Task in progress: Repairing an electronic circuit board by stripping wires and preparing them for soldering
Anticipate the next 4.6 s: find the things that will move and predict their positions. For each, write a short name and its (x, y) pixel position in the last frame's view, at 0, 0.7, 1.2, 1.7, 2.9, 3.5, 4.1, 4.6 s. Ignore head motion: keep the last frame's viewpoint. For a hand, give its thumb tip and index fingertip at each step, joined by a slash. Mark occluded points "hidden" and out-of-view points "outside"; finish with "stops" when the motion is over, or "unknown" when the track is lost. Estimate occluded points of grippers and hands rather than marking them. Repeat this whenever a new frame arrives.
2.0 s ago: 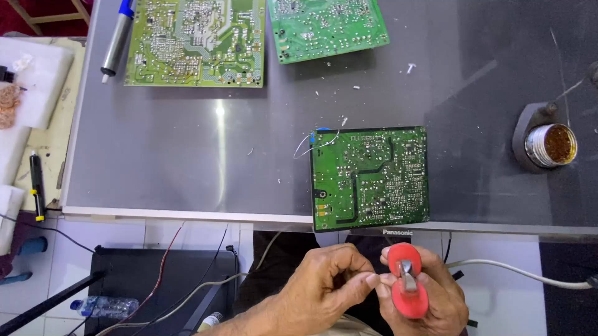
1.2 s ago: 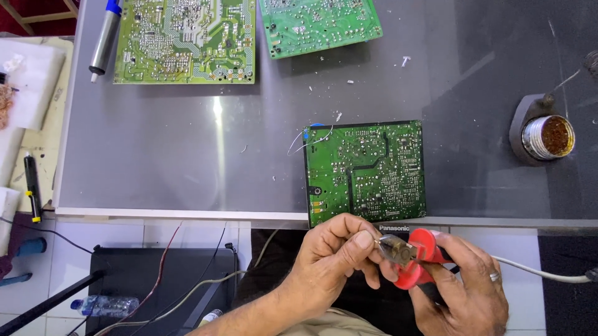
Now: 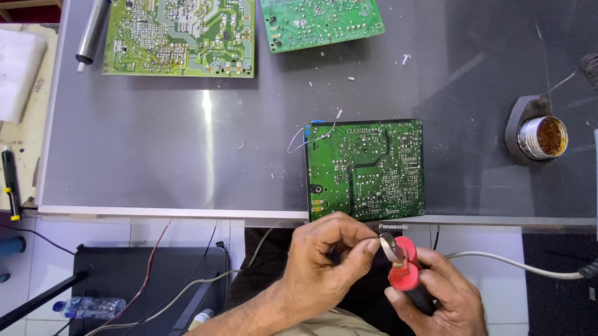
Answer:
red and black side cutters: (407, 274) (404, 278) (434, 246) (445, 212) (438, 199) (441, 195) (456, 215) (443, 242)
left hand: (375, 242)/(374, 246) (373, 244)/(370, 235) (324, 192)/(318, 181) (314, 178)/(303, 157) (313, 181)/(307, 161) (313, 182)/(304, 160) (316, 180)/(302, 154) (388, 193)/(391, 185)
right hand: (390, 289)/(392, 277) (390, 298)/(391, 287) (415, 265)/(417, 249) (429, 233)/(454, 220) (423, 218)/(442, 199) (425, 212)/(448, 199) (443, 239)/(462, 216) (449, 273)/(442, 239)

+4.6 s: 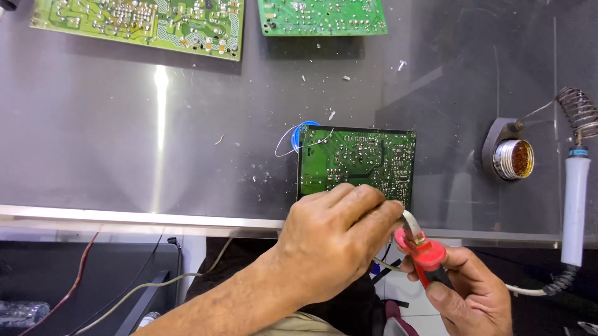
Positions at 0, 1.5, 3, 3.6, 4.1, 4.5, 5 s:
red and black side cutters: (426, 258) (447, 266) (388, 289) (375, 274) (366, 279) (367, 277) (359, 289)
short thin wire piece: hidden (398, 276) (334, 240) (344, 257) hidden hidden hidden
left hand: (396, 215)/(398, 206) (394, 274)/(383, 288) (326, 239)/(335, 255) (336, 255)/(335, 267) (334, 261)/(326, 277) (333, 263)/(324, 282) (341, 267)/(330, 284)
right hand: (433, 291)/(424, 255) (401, 270)/(417, 254) (361, 288)/(371, 280) (359, 267)/(380, 280) (345, 296)/(359, 279) (344, 285)/(362, 272) (340, 322)/(338, 277)

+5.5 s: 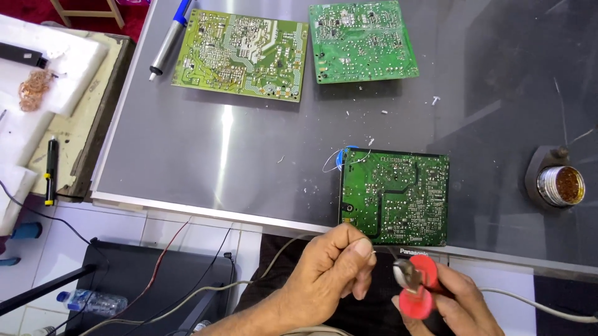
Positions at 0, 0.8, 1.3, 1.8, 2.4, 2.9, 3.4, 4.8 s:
red and black side cutters: (419, 289) (405, 281) (404, 283) (399, 281) (399, 298) (400, 302) (498, 172) (489, 124)
short thin wire piece: (374, 251) (377, 248) (375, 247) (373, 246) hidden hidden (359, 207) (407, 247)
left hand: (365, 245)/(369, 265) (374, 248)/(364, 268) (373, 250)/(366, 263) (365, 247)/(352, 263) (379, 267)/(391, 259) (382, 266)/(374, 255) (350, 212)/(353, 219) (400, 250)/(408, 268)
right hand: (397, 298)/(409, 288) (384, 297)/(397, 273) (381, 297)/(393, 279) (374, 293)/(390, 278) (380, 330)/(376, 296) (376, 325)/(384, 311) (476, 186)/(490, 179) (428, 258)/(426, 239)

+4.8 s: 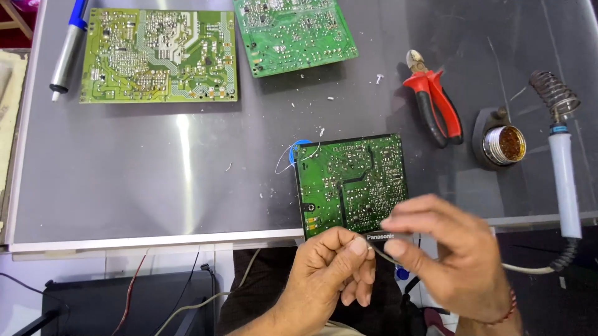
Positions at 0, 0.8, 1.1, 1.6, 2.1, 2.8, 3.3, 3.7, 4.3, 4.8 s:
short thin wire piece: (368, 238) (380, 185) (384, 169) (378, 171) (377, 168) stops
left hand: (361, 242)/(371, 258) (369, 253)/(357, 257) (308, 202)/(290, 185) (308, 199)/(295, 185) stops
right hand: (388, 246)/(384, 226) (410, 219)/(414, 221) (391, 167)/(391, 168) (383, 170)/(384, 170) (381, 167)/(384, 168) (381, 167)/(384, 169) (376, 166)/(380, 170) (374, 170)/(378, 168) (380, 171)/(378, 163) (378, 167)/(376, 166)

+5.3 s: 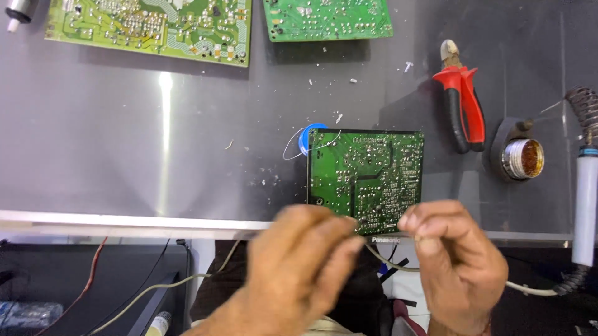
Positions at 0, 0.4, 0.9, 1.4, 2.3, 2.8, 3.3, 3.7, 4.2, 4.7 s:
short thin wire piece: (396, 220) (399, 274) (396, 285) (393, 286) (387, 288) (385, 287) (386, 287) (387, 282) stops
left hand: (359, 242)/(351, 224) (396, 278)/(392, 282) (392, 281)/(389, 292) (390, 280)/(388, 293) (383, 284)/(384, 294) (382, 281)/(382, 294) (384, 282)/(381, 291) (383, 280)/(378, 291) stops
right hand: (422, 240)/(417, 235) (410, 275)/(401, 268) (401, 290)/(399, 286) (397, 291)/(396, 289) (391, 295)/(389, 287) (387, 292)/(388, 288) (382, 289)/(390, 283) (391, 278)/(391, 278) (392, 281)/(391, 278) (392, 284)/(388, 280)

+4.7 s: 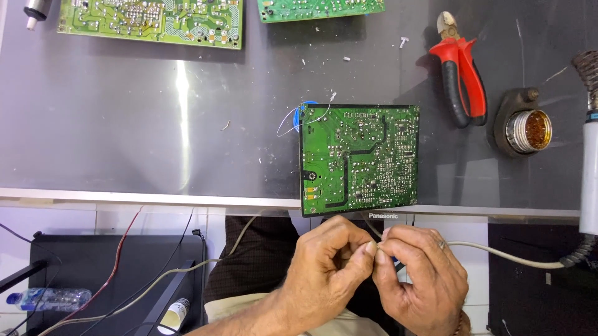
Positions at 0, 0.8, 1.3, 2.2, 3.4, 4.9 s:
left hand: (372, 246)/(368, 254) (358, 275)/(340, 295) (361, 277)/(349, 288) (350, 279)/(348, 279) (389, 287)/(356, 311) (405, 305)/(365, 310)
right hand: (383, 249)/(381, 247) (371, 278)/(370, 280) (372, 282)/(377, 289) (368, 286)/(371, 289) (396, 295)/(395, 300) (402, 292)/(409, 305)

